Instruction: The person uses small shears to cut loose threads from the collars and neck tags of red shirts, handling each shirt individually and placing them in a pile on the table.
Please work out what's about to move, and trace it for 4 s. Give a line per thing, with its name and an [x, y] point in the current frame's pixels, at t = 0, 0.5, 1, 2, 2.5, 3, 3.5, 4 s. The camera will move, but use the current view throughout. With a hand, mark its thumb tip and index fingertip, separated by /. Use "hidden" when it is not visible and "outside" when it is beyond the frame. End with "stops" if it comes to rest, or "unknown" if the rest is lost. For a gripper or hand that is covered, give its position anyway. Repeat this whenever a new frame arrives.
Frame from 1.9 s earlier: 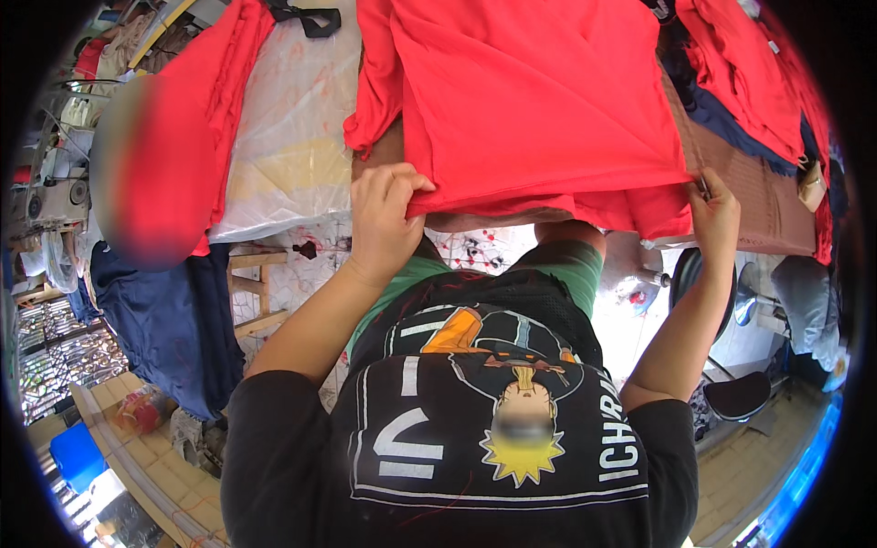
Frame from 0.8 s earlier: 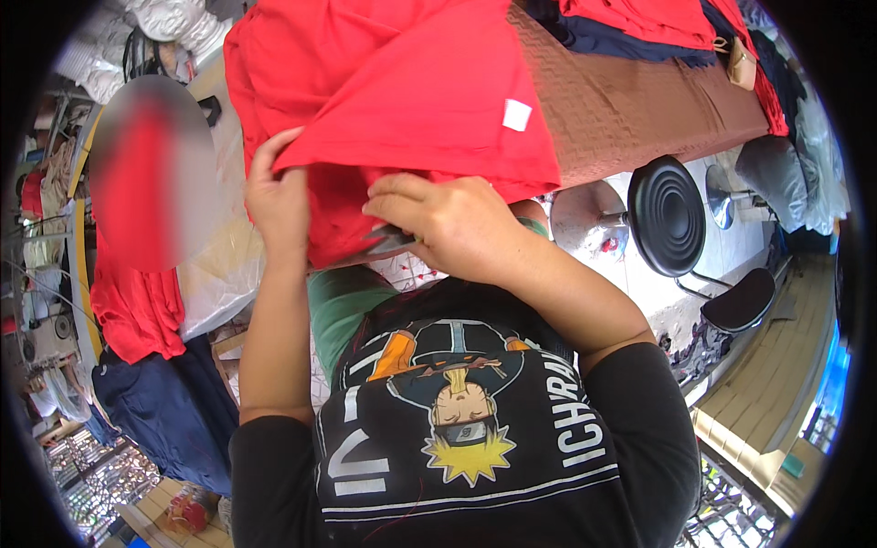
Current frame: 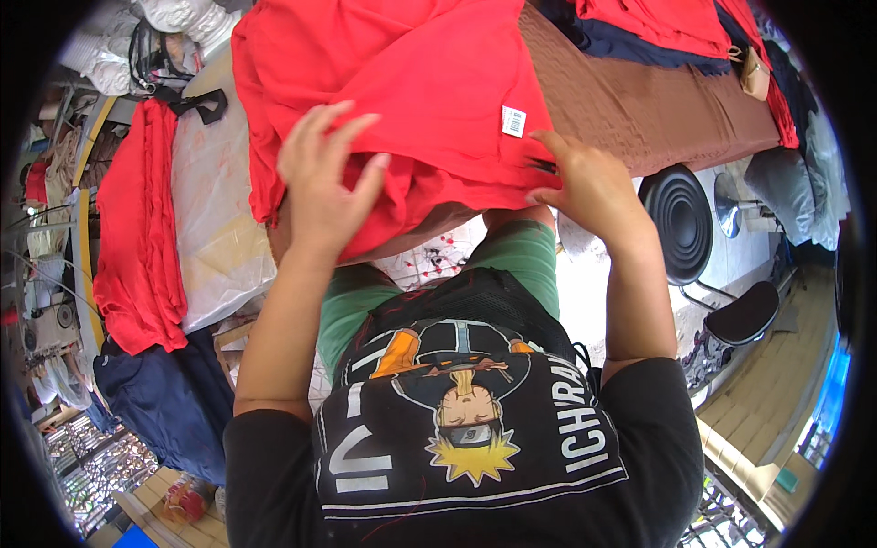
red long-sleeved shirt: [391, 75] [375, 65] [374, 84] [379, 87] [377, 75] [374, 55] [369, 88] [381, 102]
small black and green thread snips: [544, 164] [577, 126] [571, 136] [503, 168] [489, 168] [489, 166] [475, 149] [462, 161]
left hand: [375, 158]/[368, 117] [506, 128]/[517, 106] [402, 80]/[422, 46] [424, 196]/[422, 192] [446, 177]/[444, 160] [421, 197]/[412, 195] [429, 178]/[413, 154] [422, 164]/[414, 152]
right hand: [542, 184]/[547, 158] [571, 138]/[571, 111] [560, 143]/[563, 123] [495, 176]/[486, 157] [475, 172]/[473, 155] [474, 171]/[473, 158] [458, 158]/[460, 133] [451, 170]/[450, 156]

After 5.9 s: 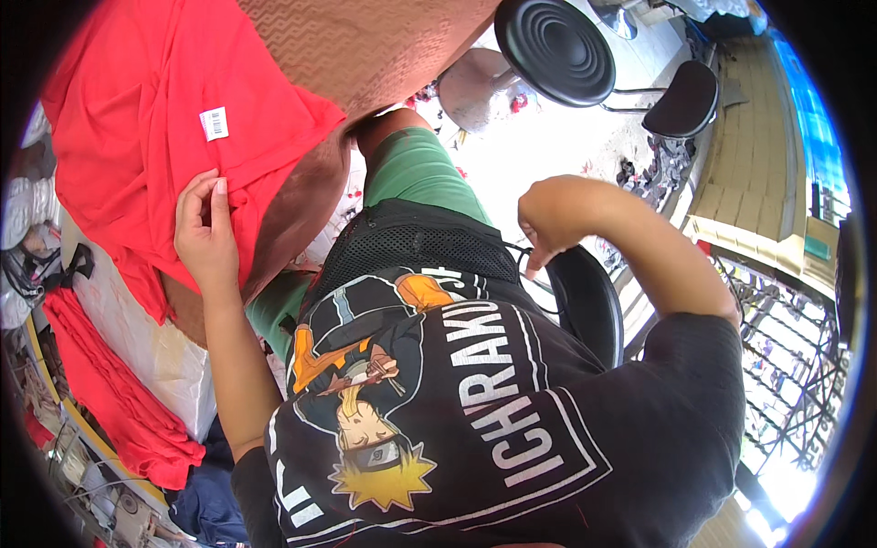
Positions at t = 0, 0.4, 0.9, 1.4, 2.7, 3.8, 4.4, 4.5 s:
red long-sleeved shirt: [158, 96] [158, 96] [158, 96] [150, 134] [169, 131] [166, 137] [174, 138] [174, 137]
small black and green thread snips: hidden hidden [294, 112] [314, 146] [323, 85] [278, 78] [289, 92] [292, 95]
left hand: [219, 183]/[218, 180] [220, 182]/[219, 178] [232, 353]/[232, 345] [243, 121]/[230, 91] [291, 130]/[268, 111] [259, 133]/[254, 114] [251, 119]/[251, 119] [248, 117]/[251, 118]
right hand: [526, 263]/[542, 239] [569, 302]/[587, 279] [313, 135]/[299, 113] [331, 140]/[301, 134] [308, 96]/[302, 92] [274, 94]/[270, 76] [292, 104]/[284, 95] [291, 107]/[284, 98]

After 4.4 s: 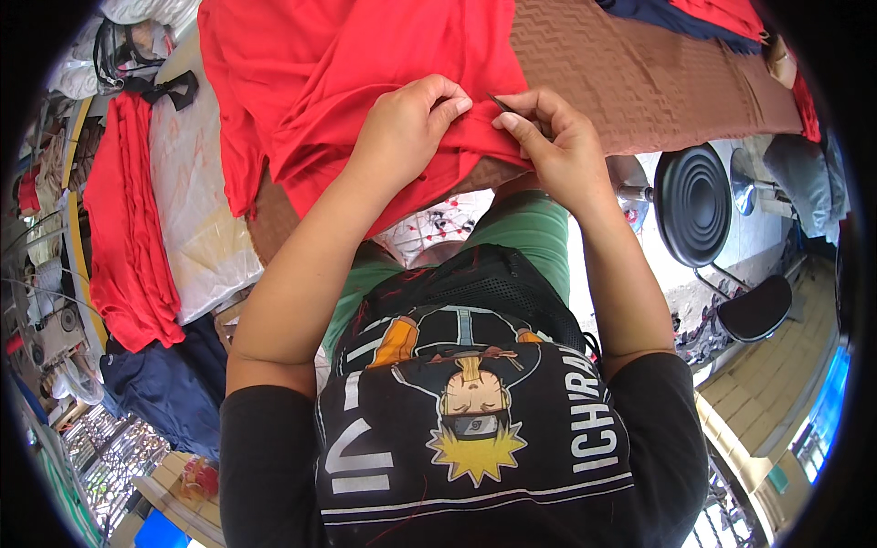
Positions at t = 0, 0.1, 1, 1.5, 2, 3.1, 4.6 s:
red long-sleeved shirt: [367, 55] [368, 54] [368, 55] [369, 56] [368, 58] [367, 51] [347, 73]
small black and green thread snips: [510, 108] [511, 114] [502, 133] [499, 132] [505, 134] [491, 120] hidden
right hand: [506, 121]/[501, 105] [505, 125]/[500, 109] [495, 140]/[495, 120] [491, 139]/[489, 117] [498, 140]/[496, 119] [488, 126]/[488, 106] [569, 21]/outside

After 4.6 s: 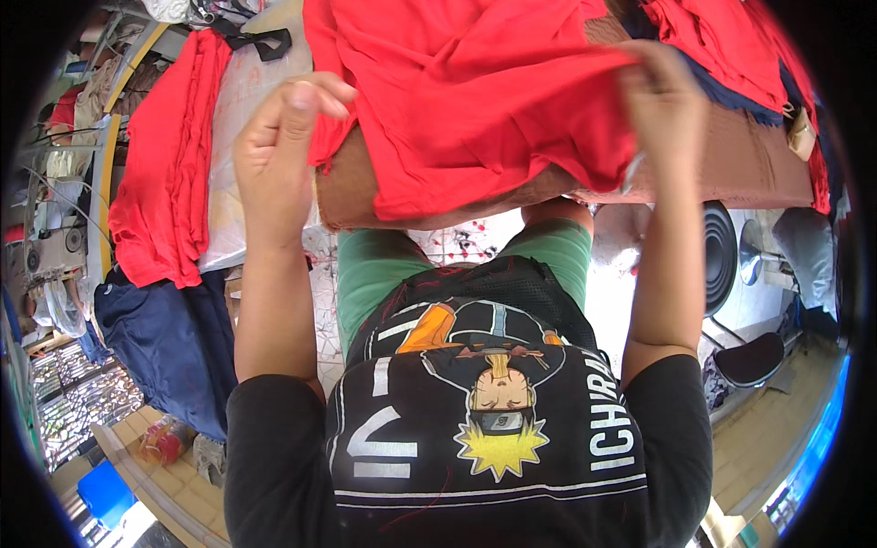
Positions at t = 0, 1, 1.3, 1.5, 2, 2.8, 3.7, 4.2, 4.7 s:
red long-sleeved shirt: [466, 68] [476, 77] [476, 77] [476, 77] [476, 77] [476, 77] [446, 51] [449, 42] [473, 53]
small black and green thread snips: hidden [588, 164] [475, 137] [481, 145] [482, 155] [497, 134] [567, 121] [700, 132] [553, 106]
left hand: [310, 89]/[338, 82] [366, 252]/[367, 236] [432, 162]/[437, 144] [436, 160]/[435, 146] [434, 158]/[432, 153] [362, 226]/[355, 228] [352, 135]/[363, 120] [289, 123]/[313, 119] [401, 142]/[400, 125]
right hand: [637, 79]/[636, 58] [576, 176]/[578, 158] [473, 147]/[473, 123] [475, 152]/[471, 138] [481, 162]/[473, 147] [496, 143]/[486, 121] [526, 153]/[519, 97] [655, 126]/[653, 121] [506, 109]/[518, 90]

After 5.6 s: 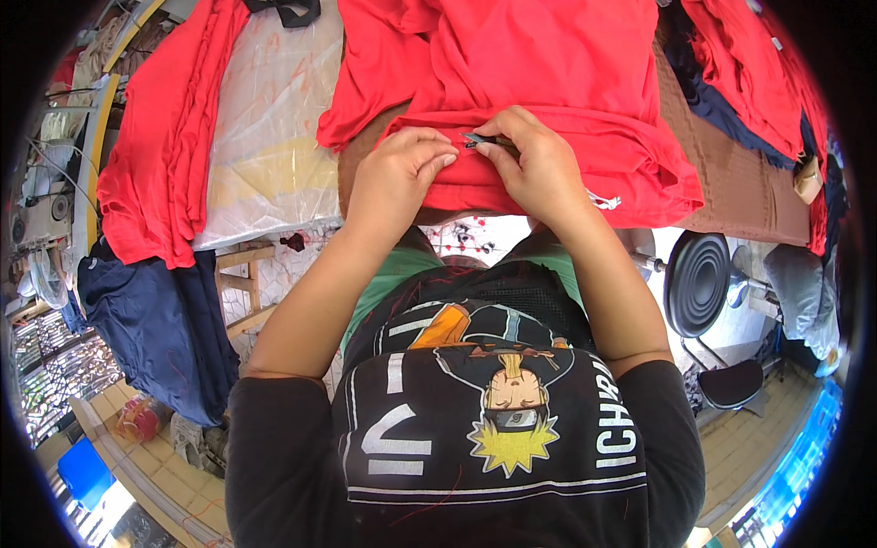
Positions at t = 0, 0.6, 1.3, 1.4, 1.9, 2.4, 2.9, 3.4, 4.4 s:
red long-sleeved shirt: [528, 62] [530, 67] [530, 67] [530, 67] [530, 67] [530, 67] [494, 19] outside [436, 72]
small black and green thread snips: [488, 141] [493, 147] [494, 151] [494, 152] [492, 155] [564, 101] [768, 142] [648, 26] [609, 178]
left hand: [451, 161]/[447, 146] [442, 151]/[439, 150] [431, 157]/[431, 150] [435, 153]/[434, 146] [442, 154]/[439, 143] [257, 256]/[325, 215] [127, 125]/[131, 108] [386, 164]/[364, 116] [468, 183]/[474, 170]
right hand: [483, 148]/[484, 134] [487, 156]/[486, 142] [490, 161]/[487, 145] [490, 162]/[487, 145] [487, 166]/[483, 146] [555, 112]/[560, 89] [756, 140]/[766, 133] [620, 15]/[632, 11] [576, 174]/[576, 167]

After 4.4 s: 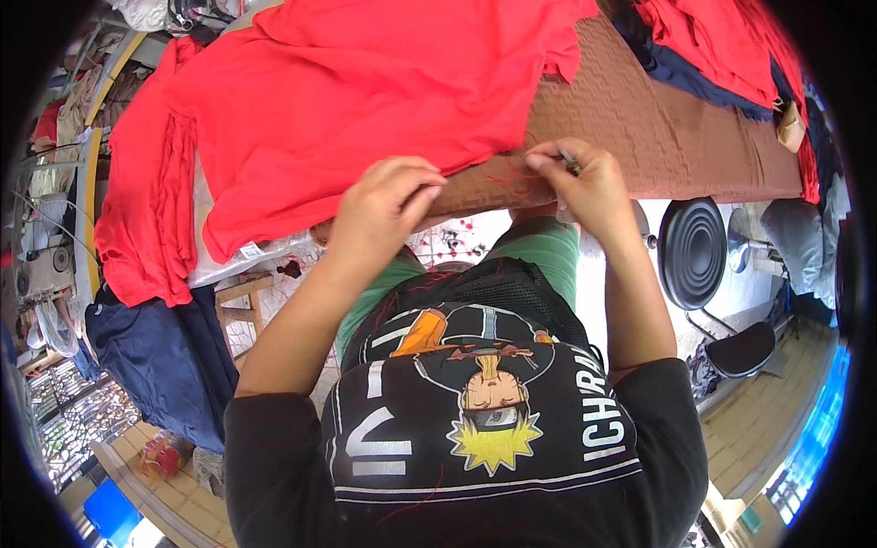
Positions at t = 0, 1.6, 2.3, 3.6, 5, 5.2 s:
small black and green thread snips: [569, 160] [504, 171] [528, 132] [556, 143] [540, 155] [541, 154]
left hand: [424, 189]/[429, 176] [472, 207]/[468, 203] [445, 137]/[455, 104] [496, 154]/[531, 126] [519, 128]/[505, 137] [522, 126]/[511, 138]
right hand: [533, 162]/[534, 155] [516, 183]/[515, 164] [506, 143]/[501, 130] [520, 149]/[511, 160] [535, 167]/[534, 147] [543, 168]/[544, 147]

